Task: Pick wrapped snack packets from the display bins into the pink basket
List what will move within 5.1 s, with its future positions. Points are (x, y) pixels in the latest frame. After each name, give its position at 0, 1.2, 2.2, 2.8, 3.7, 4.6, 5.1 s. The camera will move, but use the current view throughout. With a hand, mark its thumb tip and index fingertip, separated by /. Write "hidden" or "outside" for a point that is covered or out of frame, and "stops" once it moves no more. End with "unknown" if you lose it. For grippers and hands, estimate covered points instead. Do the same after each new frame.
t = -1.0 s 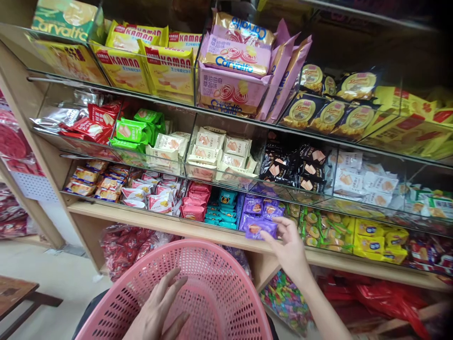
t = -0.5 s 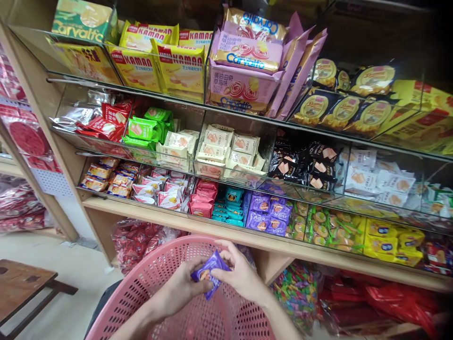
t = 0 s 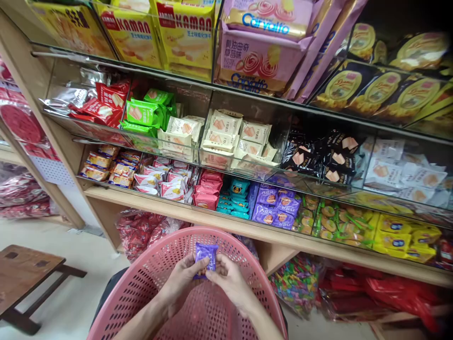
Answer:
purple snack packet: (206, 257) (211, 271) (211, 271) hidden hidden hidden hidden
purple snack packet: hidden hidden (277, 215) (214, 279) (218, 284) (215, 282) hidden
purple snack packet: hidden hidden hidden hidden hidden (276, 205) (224, 269)
left hand: (208, 259)/(211, 256) (211, 265)/(208, 265) (207, 257)/(211, 261) (205, 256)/(219, 265) (217, 275)/(219, 274) (214, 273)/(216, 272) (204, 255)/(219, 266)
right hand: (207, 271)/(206, 260) (266, 217)/(264, 204) (268, 219)/(269, 213) (213, 280)/(215, 271) (271, 206)/(271, 191) (271, 205)/(271, 199) (226, 268)/(226, 255)

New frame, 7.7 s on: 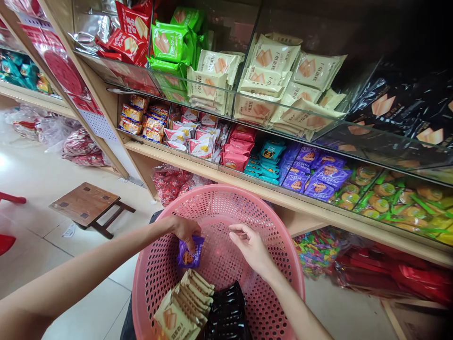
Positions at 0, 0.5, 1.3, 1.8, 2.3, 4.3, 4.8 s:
purple snack packet: (190, 252) (189, 253) (200, 244) (203, 250) (198, 256) hidden hidden
left hand: (195, 257)/(195, 246) (189, 254)/(201, 251) (206, 255)/(197, 224) (197, 255)/(204, 234) (194, 264)/(198, 243) (201, 192)/(202, 187) (201, 191)/(202, 188)

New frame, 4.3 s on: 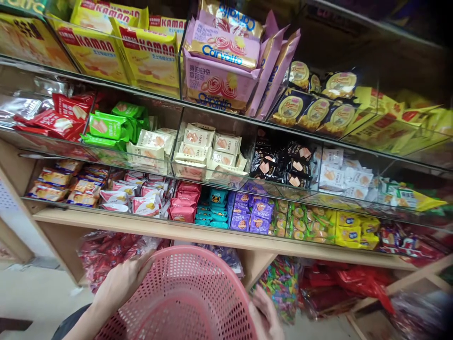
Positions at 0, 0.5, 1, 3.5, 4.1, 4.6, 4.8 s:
purple snack packet: (259, 225) (260, 222) (260, 220) hidden (177, 283) stops
purple snack packet: hidden hidden hidden (262, 227) (215, 272) (194, 278) (191, 280)

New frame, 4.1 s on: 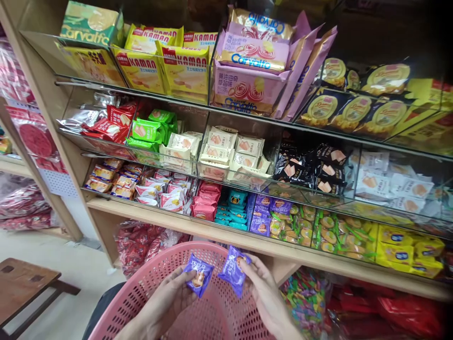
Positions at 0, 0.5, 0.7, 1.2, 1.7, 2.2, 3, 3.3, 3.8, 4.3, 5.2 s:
purple snack packet: (235, 270) (214, 272) (211, 273) (203, 279) (198, 282) (196, 284) (197, 284) hidden hidden hidden hidden
purple snack packet: (260, 225) (260, 225) (260, 225) (260, 225) (260, 225) (260, 225) (228, 263) (190, 285) (183, 303) (164, 305) outside
left hand: (197, 272)/(194, 270) (194, 263)/(204, 263) (195, 261)/(208, 262) (205, 274)/(202, 270) (199, 278)/(197, 272) (197, 279)/(196, 273) (188, 265)/(200, 269) (183, 271)/(194, 269) (185, 303)/(190, 284) (173, 290)/(173, 279) outside/(170, 330)
right hand: (243, 261)/(240, 254) (223, 272)/(226, 258) (218, 274)/(223, 260) (224, 270)/(227, 259) (260, 224)/(260, 214) (261, 228)/(263, 220) (237, 260)/(237, 241) (196, 276)/(197, 256) (192, 286)/(188, 274) (184, 301)/(179, 292) (162, 326)/(158, 325)

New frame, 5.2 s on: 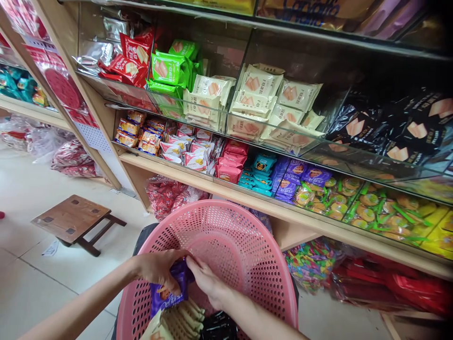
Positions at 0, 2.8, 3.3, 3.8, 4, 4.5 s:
purple snack packet: hidden hidden hidden (297, 194) (256, 209) (226, 225)
right hand: (190, 257)/(185, 255) (317, 182)/(319, 166) (323, 184)/(318, 172) (297, 198)/(298, 189) (262, 210)/(258, 200) (240, 224)/(238, 219)

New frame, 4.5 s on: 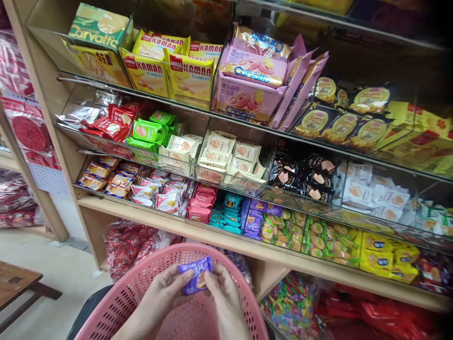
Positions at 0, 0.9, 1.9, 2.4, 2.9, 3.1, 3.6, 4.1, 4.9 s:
purple snack packet: (195, 275) (176, 284) (175, 289) (186, 285) hidden hidden hidden hidden hidden
purple snack packet: hidden (264, 208) (261, 207) (251, 246) (195, 286) (193, 288) (193, 290) (184, 289) (178, 287)
left hand: (192, 271)/(197, 268) (177, 278)/(178, 276) (174, 282)/(177, 279) (183, 278)/(184, 277) (179, 269)/(194, 270) (186, 277)/(194, 273) (193, 289)/(195, 280) (185, 288)/(185, 281) (178, 287)/(178, 279)
right hand: (210, 272)/(208, 266) (260, 205)/(266, 204) (263, 204)/(265, 206) (258, 248)/(257, 246) (203, 283)/(203, 281) (200, 286)/(200, 286) (224, 271)/(225, 267) (270, 218)/(271, 217) (264, 218)/(264, 219)

